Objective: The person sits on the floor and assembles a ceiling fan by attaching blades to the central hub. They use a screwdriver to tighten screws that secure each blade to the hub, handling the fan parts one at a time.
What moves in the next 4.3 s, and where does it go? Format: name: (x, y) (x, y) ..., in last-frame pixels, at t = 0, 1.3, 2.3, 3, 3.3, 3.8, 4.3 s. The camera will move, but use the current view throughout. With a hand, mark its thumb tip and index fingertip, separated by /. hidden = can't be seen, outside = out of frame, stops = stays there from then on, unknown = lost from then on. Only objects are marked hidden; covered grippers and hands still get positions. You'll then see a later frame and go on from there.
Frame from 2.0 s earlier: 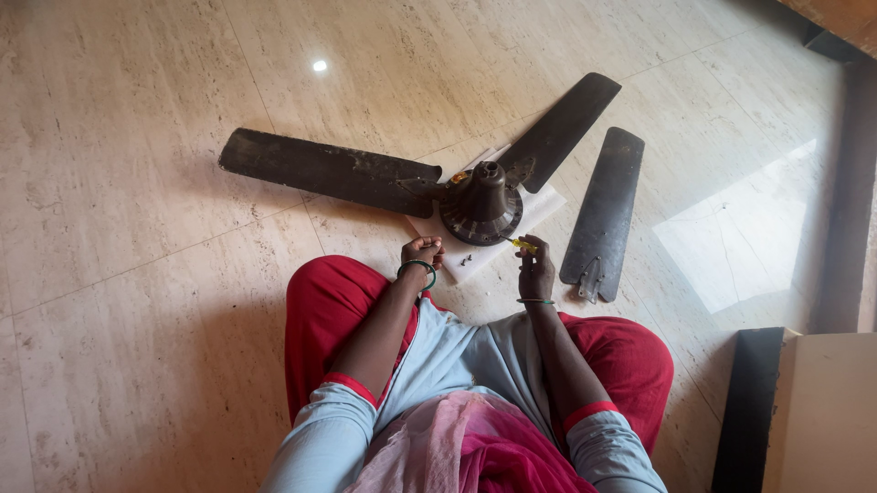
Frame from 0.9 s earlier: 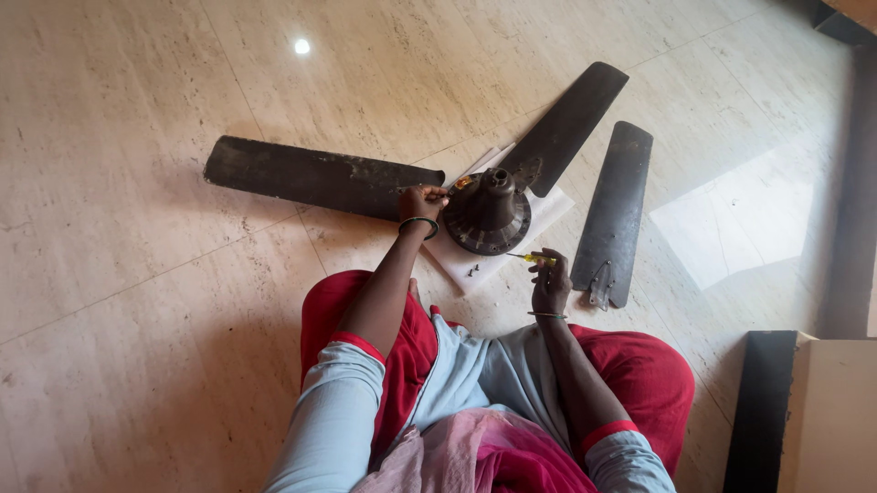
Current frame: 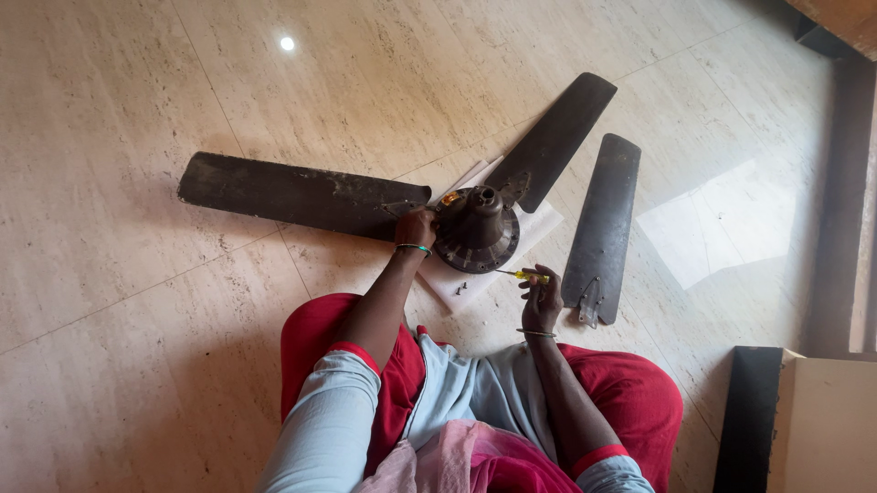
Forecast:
yellow-handled screwdriver: (528, 277) (441, 209) (445, 213) (543, 286) (530, 287) stops
right hand: (534, 274)/(538, 266) (450, 205)/(443, 189) (448, 212)/(446, 202) (554, 288)/(563, 277) (535, 285)/(542, 275) (542, 283)/(547, 273) (541, 281)/(547, 272)

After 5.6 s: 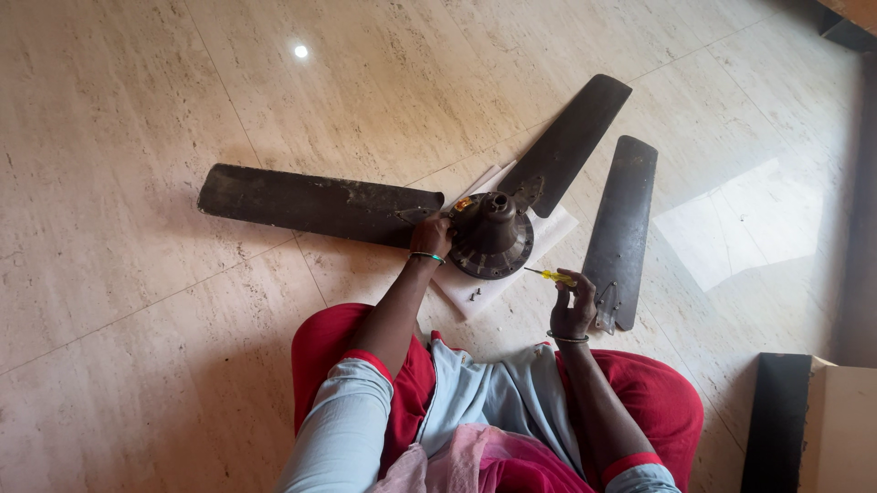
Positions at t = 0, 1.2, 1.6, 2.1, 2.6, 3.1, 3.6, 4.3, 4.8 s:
yellow-handled screwdriver: (554, 275) (554, 273) (555, 275) (555, 273) (555, 273) (484, 220) (509, 280) (512, 301) (509, 302)
left hand: (452, 232)/(450, 228) (444, 234)/(450, 228) (452, 230)/(453, 227) (445, 230)/(450, 228) (449, 230)/(450, 225) (447, 242)/(434, 216) (441, 257)/(444, 249) (444, 256)/(439, 247) (440, 261)/(438, 256)
right hand: (562, 281)/(572, 273) (565, 279)/(571, 270) (566, 282)/(575, 275) (565, 281)/(574, 272) (565, 279)/(574, 270) (492, 220)/(491, 207) (521, 280)/(526, 269) (522, 299)/(529, 287) (522, 299)/(525, 284)

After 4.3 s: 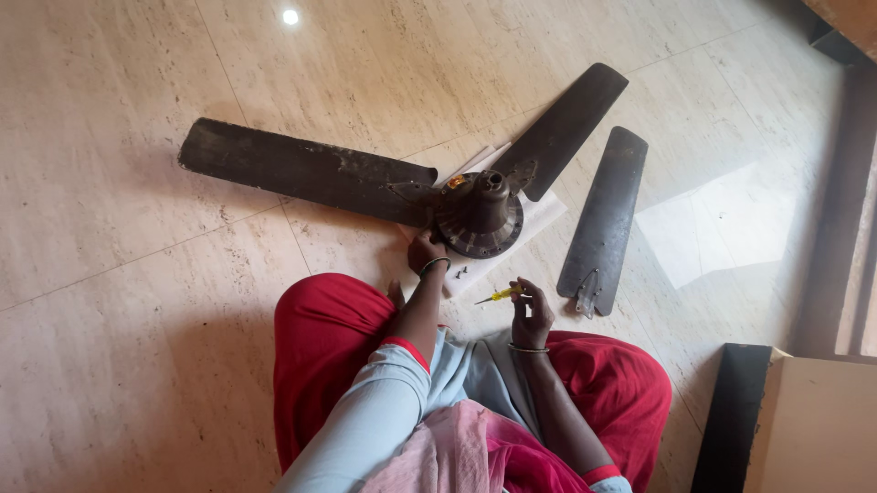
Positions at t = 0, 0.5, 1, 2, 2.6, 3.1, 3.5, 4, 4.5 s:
left hand: (436, 241)/(432, 231) (432, 246)/(430, 240) (428, 249)/(430, 241) (432, 230)/(429, 223) (431, 240)/(430, 230) (435, 233)/(430, 225) (436, 216)/(433, 207) (432, 210)/(437, 209) (436, 209)/(438, 212)
right hand: (514, 291)/(521, 279) (513, 291)/(518, 277) (511, 297)/(517, 284) (531, 286)/(539, 277) (527, 284)/(535, 277) stops

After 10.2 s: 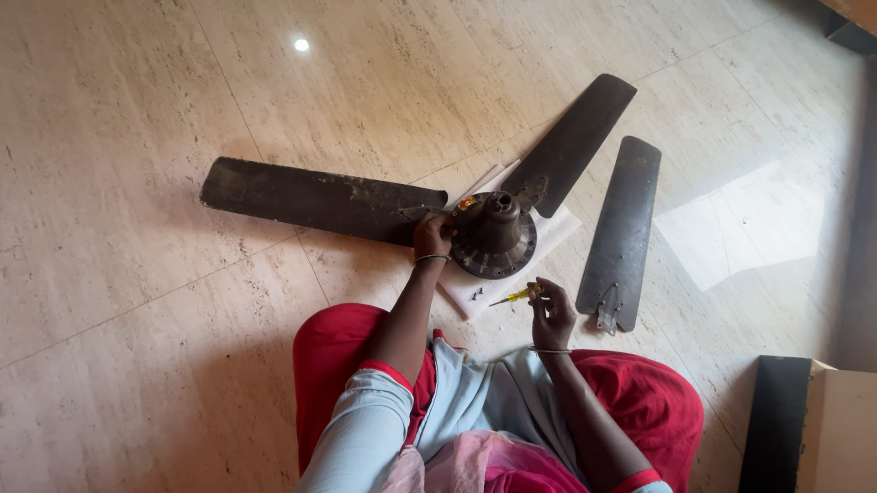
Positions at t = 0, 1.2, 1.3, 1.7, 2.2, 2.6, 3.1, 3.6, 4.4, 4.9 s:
yellow-handled screwdriver: (517, 296) (462, 207) (461, 207) (462, 209) stops
right hand: (531, 290)/(538, 279) (470, 197)/(462, 187) (469, 198)/(461, 188) (468, 199)/(463, 187) (467, 201)/(466, 188) (463, 207)/(459, 194) (462, 206)/(456, 193) (462, 211)/(455, 194) (461, 208)/(459, 197) (459, 217)/(455, 200)

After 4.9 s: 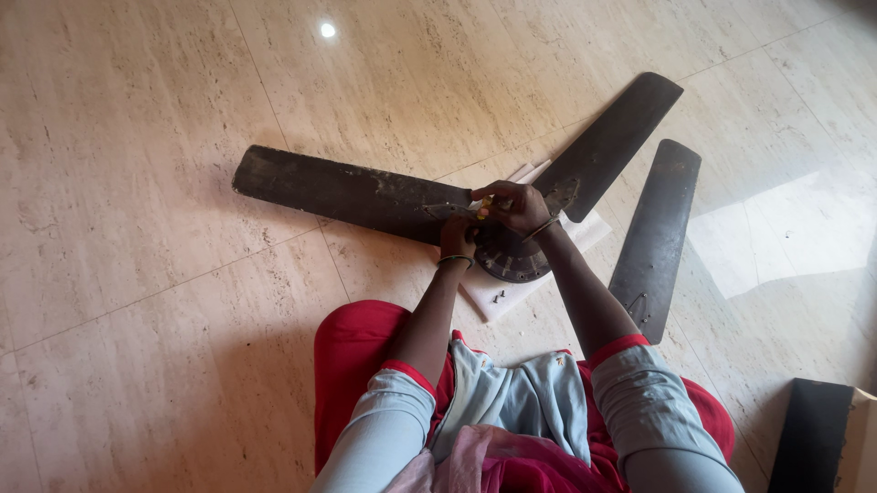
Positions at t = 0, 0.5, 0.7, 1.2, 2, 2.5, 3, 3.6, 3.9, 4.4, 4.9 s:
yellow-handled screwdriver: (482, 211) (463, 225) (461, 230) (458, 229) (496, 174) (500, 196) (488, 205) (483, 210) (488, 201) stops
right hand: (481, 214)/(478, 196) (478, 223)/(472, 200) (477, 230)/(469, 203) (456, 243)/(438, 213) (490, 173)/(494, 158) (501, 177)/(505, 170) (482, 192)/(483, 180) (478, 200)/(476, 188) (481, 188)/(481, 179) (479, 193)/(478, 185) (478, 192)/(479, 186)

